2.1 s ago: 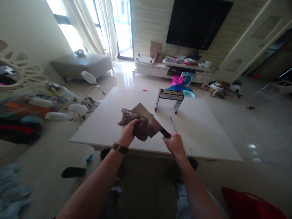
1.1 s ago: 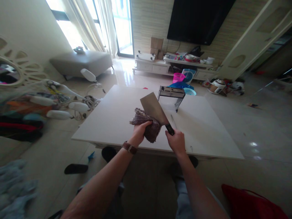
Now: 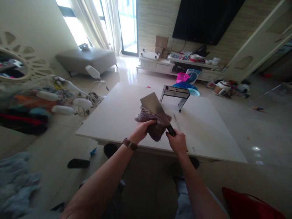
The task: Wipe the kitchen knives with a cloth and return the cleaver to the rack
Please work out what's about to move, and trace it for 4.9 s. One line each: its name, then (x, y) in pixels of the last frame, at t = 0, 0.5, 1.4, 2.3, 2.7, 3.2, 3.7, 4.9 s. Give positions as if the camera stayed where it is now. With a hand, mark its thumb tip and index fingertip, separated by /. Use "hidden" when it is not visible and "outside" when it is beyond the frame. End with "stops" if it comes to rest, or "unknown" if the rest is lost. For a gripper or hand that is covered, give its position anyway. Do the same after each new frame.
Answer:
steel cleaver with black handle: (156, 111) (155, 116) (153, 121) (157, 113) (158, 112) (156, 119) (156, 117) (173, 107)
brown fuzzy cloth: (153, 123) (143, 119) (134, 116) (146, 124) (152, 129) (140, 119) (147, 122) (148, 116)
left hand: (156, 120)/(154, 117) (147, 115)/(144, 113) (136, 110)/(136, 109) unknown
right hand: (167, 132)/(170, 137) (167, 134)/(169, 138) (168, 136)/(169, 139) (168, 132)/(170, 137) (170, 131)/(172, 136) (172, 135)/(173, 138) (170, 135)/(170, 138) (172, 127)/(175, 131)

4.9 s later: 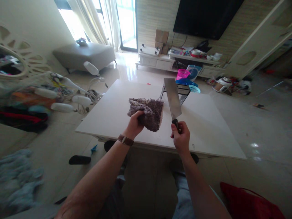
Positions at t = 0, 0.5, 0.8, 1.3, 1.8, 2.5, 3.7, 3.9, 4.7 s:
steel cleaver with black handle: (173, 103) (153, 108) (155, 113) (152, 115) (151, 113) (152, 109) (152, 117) stops
brown fuzzy cloth: (147, 113) (147, 118) (139, 112) (130, 109) (140, 116) (151, 124) hidden hidden (144, 121)
left hand: (145, 111)/(145, 109) (151, 113)/(148, 111) (144, 109)/(140, 107) (133, 104)/(130, 103) (145, 111)/(142, 109) (156, 120)/(153, 118) unknown
right hand: (172, 124)/(175, 127) (161, 130)/(164, 131) (161, 133)/(164, 133) (158, 135)/(161, 134) (156, 135)/(157, 136) (159, 134)/(161, 130) (160, 136)/(161, 134) stops

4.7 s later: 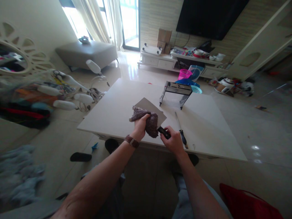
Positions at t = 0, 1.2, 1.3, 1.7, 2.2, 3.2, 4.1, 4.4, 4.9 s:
steel cleaver with black handle: (154, 114) (154, 116) (157, 114) (182, 105) (175, 103) (158, 107) (155, 116) (156, 111) (159, 110)
brown fuzzy cloth: (146, 120) (133, 112) (135, 111) (144, 109) (150, 113) (149, 118) (141, 112) (149, 118) (155, 123)
left hand: (151, 115)/(149, 114) (136, 105)/(133, 105) unknown
right hand: (161, 134)/(163, 133) (161, 132)/(163, 130) (163, 130)/(166, 129) (181, 122)/(176, 124) (181, 122)/(173, 125) (166, 126)/(169, 134) (165, 133)/(166, 136) stops

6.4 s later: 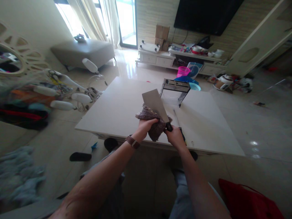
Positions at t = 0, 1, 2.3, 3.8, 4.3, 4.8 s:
steel cleaver with black handle: (156, 108) (155, 118) (154, 109) (154, 119) stops
brown fuzzy cloth: (153, 121) (132, 108) (147, 119) (134, 112) stops
left hand: (159, 119)/(156, 116) (135, 103)/(134, 102) (153, 115)/(150, 112) (139, 106)/(136, 105) stops
right hand: (164, 129)/(165, 132) (167, 133)/(170, 136) (166, 131)/(169, 133) (165, 134)/(166, 136) stops

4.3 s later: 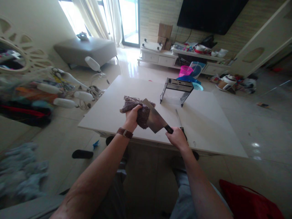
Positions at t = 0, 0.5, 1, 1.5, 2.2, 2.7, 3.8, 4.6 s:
steel cleaver with black handle: (156, 118) (156, 117) (155, 111) (157, 114) (156, 105) (163, 110) (169, 104) (174, 105)
brown fuzzy cloth: (137, 111) (138, 111) (144, 115) (147, 114) (150, 113) (133, 103) (146, 107) (142, 106)
left hand: (142, 106)/(140, 105) (143, 105)/(141, 104) (149, 109)/(147, 109) unknown
right hand: (168, 133)/(168, 135) (166, 132)/(167, 135) (165, 131)/(166, 134) (171, 130)/(171, 133) (169, 128)/(170, 132) (171, 127)/(174, 132) (176, 122)/(177, 122) (177, 118)/(176, 122)

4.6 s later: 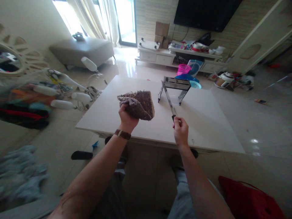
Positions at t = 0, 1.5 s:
steel cleaver with black handle: (170, 103) (154, 107)
brown fuzzy cloth: (138, 105) (144, 111)
left hand: (129, 103)/(131, 101) (140, 105)/(141, 103)
right hand: (174, 116)/(173, 120) (162, 125)/(165, 125)

